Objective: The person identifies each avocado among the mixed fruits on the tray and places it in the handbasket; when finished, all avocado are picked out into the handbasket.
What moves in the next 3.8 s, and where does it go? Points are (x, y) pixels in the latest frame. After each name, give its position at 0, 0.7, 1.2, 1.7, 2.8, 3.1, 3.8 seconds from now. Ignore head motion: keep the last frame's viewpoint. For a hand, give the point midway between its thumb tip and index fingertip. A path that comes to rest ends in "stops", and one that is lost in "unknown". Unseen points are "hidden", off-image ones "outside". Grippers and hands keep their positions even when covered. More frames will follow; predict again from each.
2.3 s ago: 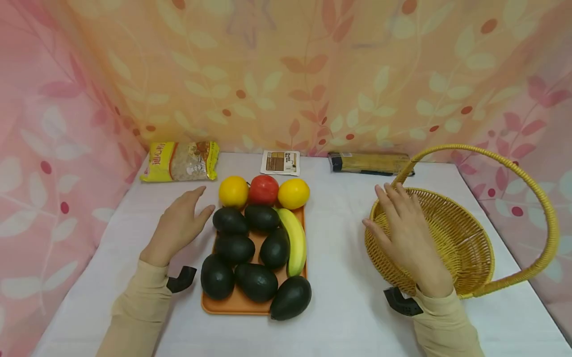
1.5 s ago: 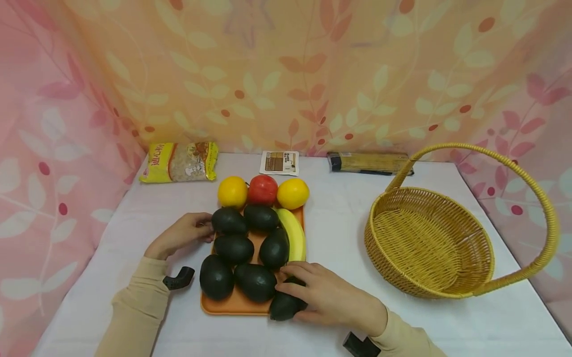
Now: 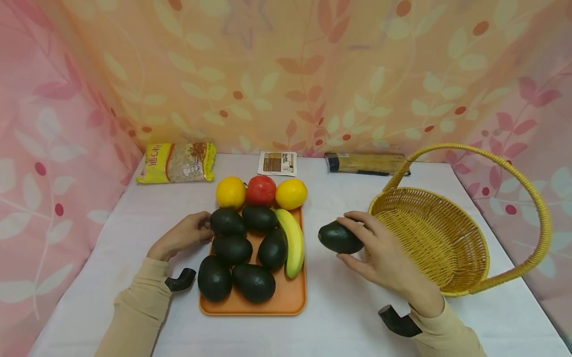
dark green avocado: (341, 237) (405, 219) (397, 235) (392, 243) stops
right hand: (339, 240) (403, 219) (397, 234) (390, 241) (391, 230) (384, 223) (326, 233)

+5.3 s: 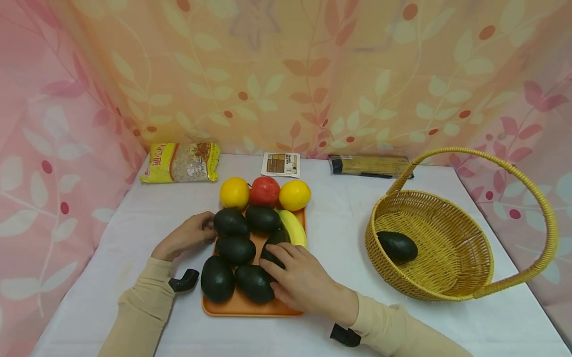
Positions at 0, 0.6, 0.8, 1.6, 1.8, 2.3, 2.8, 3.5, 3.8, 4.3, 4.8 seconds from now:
dark green avocado: (256, 284) (254, 283) (254, 283) (272, 261) (297, 241) (382, 191) (414, 195) (412, 208) (411, 209) (410, 214) (409, 213)
right hand: (263, 276) (243, 297) (244, 296) (265, 269) (290, 246) (375, 188) (409, 191) (405, 201) (404, 202) (404, 209) (402, 210)

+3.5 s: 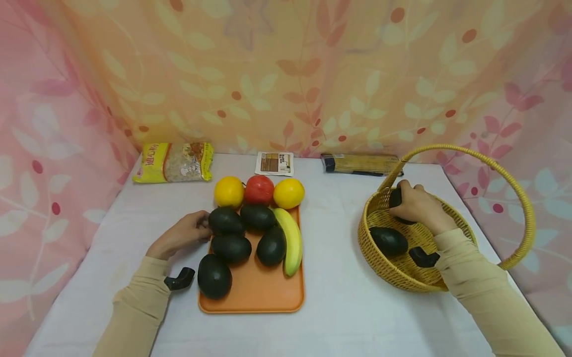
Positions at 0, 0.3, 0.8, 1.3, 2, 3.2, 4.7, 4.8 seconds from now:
dark green avocado: (402, 204) (402, 205) (400, 210) (399, 209) (393, 207) (391, 209) stops
right hand: (395, 198) (394, 199) (394, 205) (393, 206) (387, 203) (385, 209) (261, 248) (256, 255)

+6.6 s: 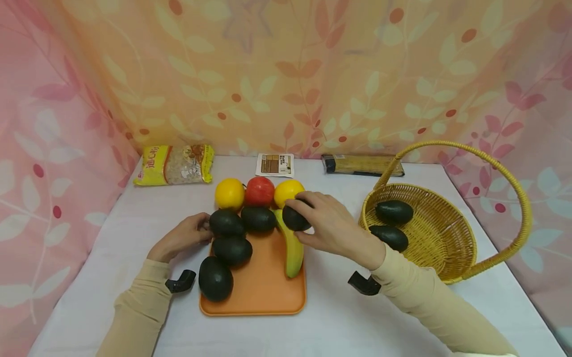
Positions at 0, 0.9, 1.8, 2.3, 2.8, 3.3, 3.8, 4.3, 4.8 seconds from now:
dark green avocado: (298, 214) (409, 194) (424, 211) (421, 217) (419, 217) (420, 218) (420, 220) stops
right hand: (290, 219) (404, 192) (421, 209) (419, 211) (416, 209) (417, 211) (414, 214) (409, 204) (359, 182)

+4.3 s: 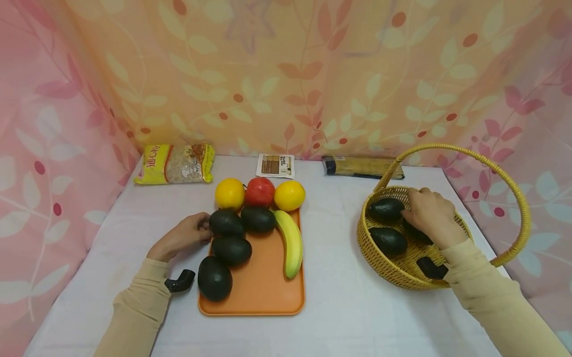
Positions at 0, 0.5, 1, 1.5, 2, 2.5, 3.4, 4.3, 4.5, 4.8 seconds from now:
dark green avocado: (231, 250) (231, 250) (231, 250) (231, 250) (231, 250) (234, 252) (248, 255) (329, 199) (367, 200) (404, 208)
right hand: (409, 206) (360, 184) (287, 212) (240, 247) (228, 255) (230, 261) (236, 262) (323, 200) (362, 197) (399, 207)

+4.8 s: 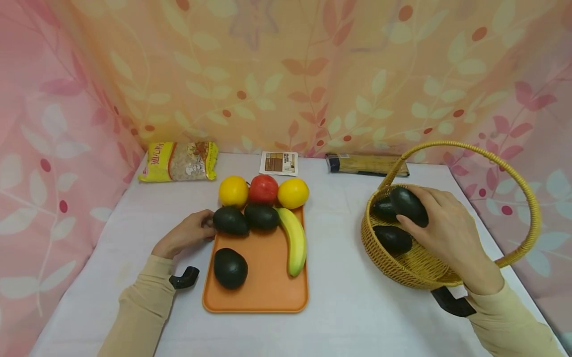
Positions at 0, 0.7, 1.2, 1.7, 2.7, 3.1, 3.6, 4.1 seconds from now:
dark green avocado: (409, 206) (429, 239) (423, 254) (415, 254) stops
right hand: (404, 205) (426, 238) (418, 257) (408, 256) (407, 253) (401, 229) (331, 214) (255, 236)

